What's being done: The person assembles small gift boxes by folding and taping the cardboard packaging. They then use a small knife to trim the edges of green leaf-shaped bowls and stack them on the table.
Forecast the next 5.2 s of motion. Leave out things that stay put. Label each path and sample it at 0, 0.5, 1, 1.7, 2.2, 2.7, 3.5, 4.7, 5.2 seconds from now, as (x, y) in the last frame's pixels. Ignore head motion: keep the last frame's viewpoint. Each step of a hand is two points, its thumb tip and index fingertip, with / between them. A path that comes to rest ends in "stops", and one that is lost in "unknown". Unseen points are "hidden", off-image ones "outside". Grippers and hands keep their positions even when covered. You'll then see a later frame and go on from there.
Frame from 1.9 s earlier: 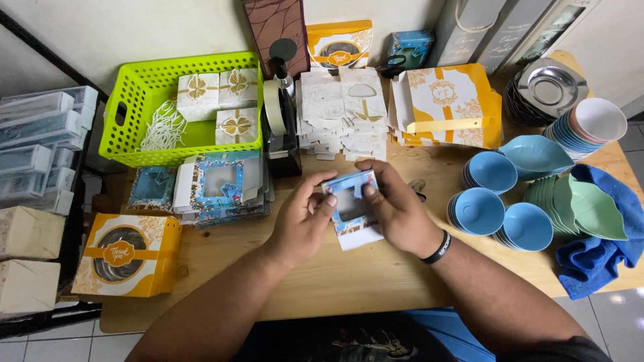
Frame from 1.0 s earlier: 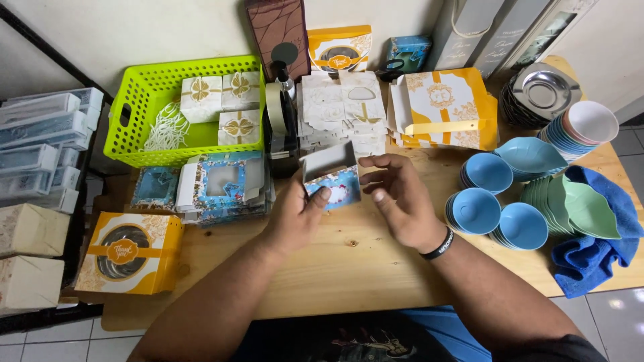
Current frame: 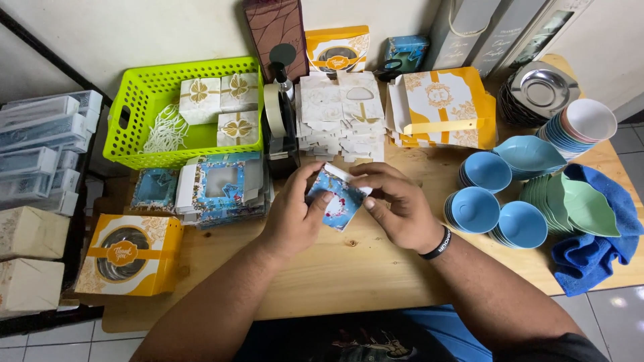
small blue window gift box: (337, 197) (347, 209) (347, 207) (339, 198) (346, 202) (333, 198) (353, 186) (336, 184) (338, 165)
left hand: (327, 194)/(318, 164) (360, 231)/(337, 176) (356, 229)/(337, 180) (351, 222)/(323, 169) (331, 200)/(334, 171) (311, 176)/(323, 163) (328, 194)/(328, 179) (308, 179)/(298, 153) (336, 208)/(343, 190)
right hand: (362, 195)/(351, 179) (354, 197)/(349, 182) (355, 194)/(353, 184) (356, 203)/(347, 184) (365, 183)/(354, 175) (352, 211)/(350, 210) (373, 177)/(369, 160) (363, 193)/(358, 173) (356, 184)/(359, 159)

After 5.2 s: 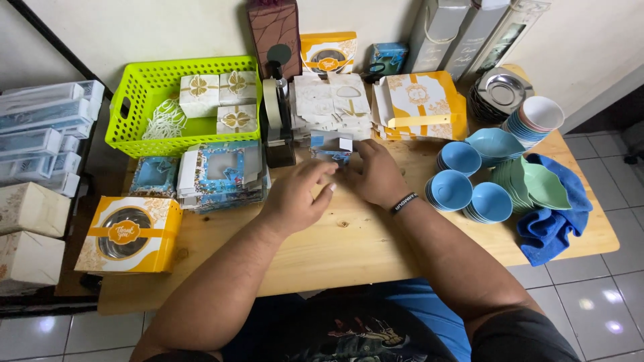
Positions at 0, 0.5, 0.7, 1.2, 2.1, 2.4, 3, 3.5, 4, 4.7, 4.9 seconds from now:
small black trimming snips: hidden hidden (354, 185) (326, 202) (334, 214) (332, 212) (318, 207) (317, 204) (324, 210) stops
short stack of green leaf bowls: (544, 186) (544, 186) (544, 186) (544, 186) (536, 175) (561, 162) (373, 241) stops
left hand: (331, 186)/(337, 168) (347, 204)/(353, 187) (353, 228)/(336, 174) (328, 210)/(327, 204) (337, 221)/(336, 217) (335, 218)/(334, 215) (323, 215)/(323, 218) (315, 216)/(313, 204) (315, 218)/(319, 201) (320, 214)/(320, 207) (320, 216)/(321, 208)
right hand: (346, 169)/(349, 148) (377, 202)/(366, 182) (359, 197)/(359, 184) (454, 227)/(446, 198) (524, 190)/(547, 158) (538, 180)/(572, 149) (373, 267)/(376, 214) (396, 258)/(409, 208) (401, 281)/(405, 232) (511, 214)/(532, 173) (503, 208)/(522, 169)

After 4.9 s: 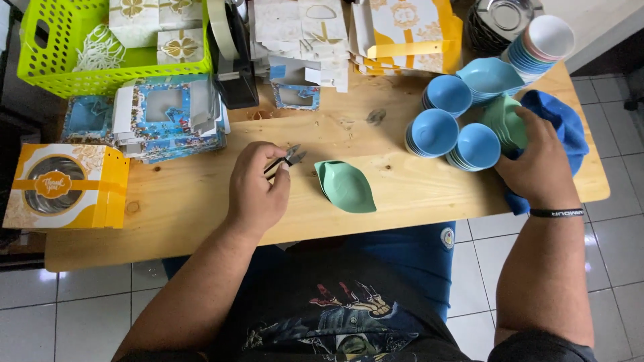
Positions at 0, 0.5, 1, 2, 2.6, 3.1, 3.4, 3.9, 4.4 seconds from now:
small black trimming snips: (286, 160) (286, 158) (287, 156) (293, 154) (274, 148) (257, 142) (257, 143) stops
tall stack of green leaf bowls: (506, 123) (525, 124) (565, 68) (525, 77) (285, 122) (280, 120) (282, 121) stops
blue cloth: (558, 131) (567, 124) (544, 168) (529, 151) stops
left hand: (281, 164)/(282, 155) (284, 166)/(286, 159) (286, 173)/(288, 165) (290, 174)/(289, 159) (282, 150)/(279, 101) (290, 148)/(275, 95) (292, 150)/(275, 100) (291, 151)/(275, 99) (293, 150)/(280, 93)
right hand: (490, 153)/(517, 108) (502, 146)/(532, 124) (536, 89)/(581, 61) (497, 108)/(552, 41) (291, 153)/(282, 107) (288, 151)/(290, 111) (285, 149)/(285, 114) (283, 155)/(285, 110) (281, 155)/(284, 107)

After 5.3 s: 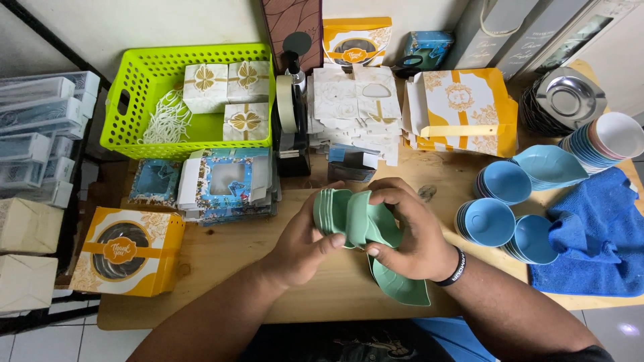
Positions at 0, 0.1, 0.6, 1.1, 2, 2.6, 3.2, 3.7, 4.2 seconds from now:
left hand: (342, 238)/(339, 185) (333, 231)/(338, 184) (330, 227)/(349, 187) (315, 235)/(352, 191) (318, 234)/(346, 189) (314, 237)/(341, 184) (323, 247)/(344, 187) (317, 227)/(340, 184) (323, 212)/(337, 178)
right hand: (369, 246)/(370, 201) (378, 247)/(377, 203) (408, 243)/(389, 202) (429, 227)/(394, 191) (425, 215)/(396, 182) (376, 216)/(390, 158) (386, 198)/(376, 163) (380, 207)/(373, 163) (375, 218)/(355, 184)

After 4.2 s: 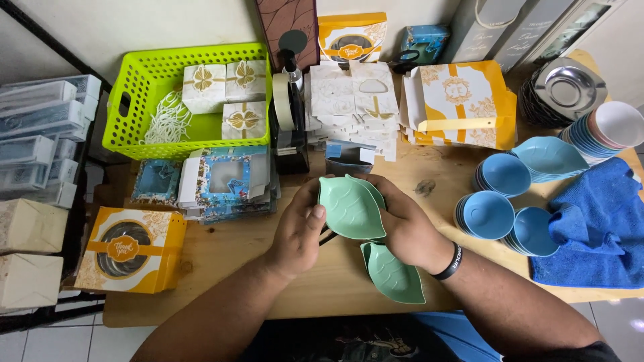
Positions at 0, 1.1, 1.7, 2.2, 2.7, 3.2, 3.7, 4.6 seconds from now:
small black trimming snips: (327, 236) hidden (314, 246) stops
short stack of green leaf bowls: (393, 274) (393, 274) (385, 263) (381, 245) (393, 231) (386, 221) (380, 228) (397, 248)
tall stack of green leaf bowls: (351, 207) (336, 216) (322, 210) (320, 207) stops
left hand: (317, 208)/(332, 175) (341, 220)/(336, 178) (318, 207)/(319, 172) (316, 204)/(314, 169) stops
right hand: (370, 213)/(350, 181) (364, 215)/(351, 179) (378, 239)/(374, 233) (379, 234)/(381, 218) (393, 203)/(390, 208) (402, 197)/(392, 185) (407, 210)/(411, 216) (396, 215)/(385, 210)

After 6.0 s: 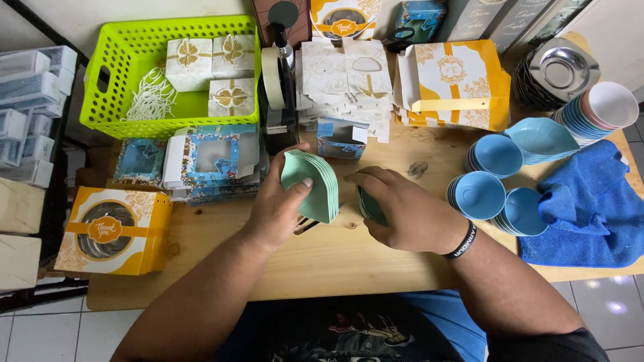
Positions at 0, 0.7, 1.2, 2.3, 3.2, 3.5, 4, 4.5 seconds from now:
short stack of green leaf bowls: (371, 204) (389, 194) (378, 202) (401, 194) (410, 192) stops
right hand: (369, 221)/(351, 178) (371, 190)/(379, 167) (369, 217)/(361, 175) (419, 172)/(412, 138) (413, 187)/(417, 149) (407, 203)/(401, 165) (417, 227)/(412, 197) (421, 215)/(414, 209)

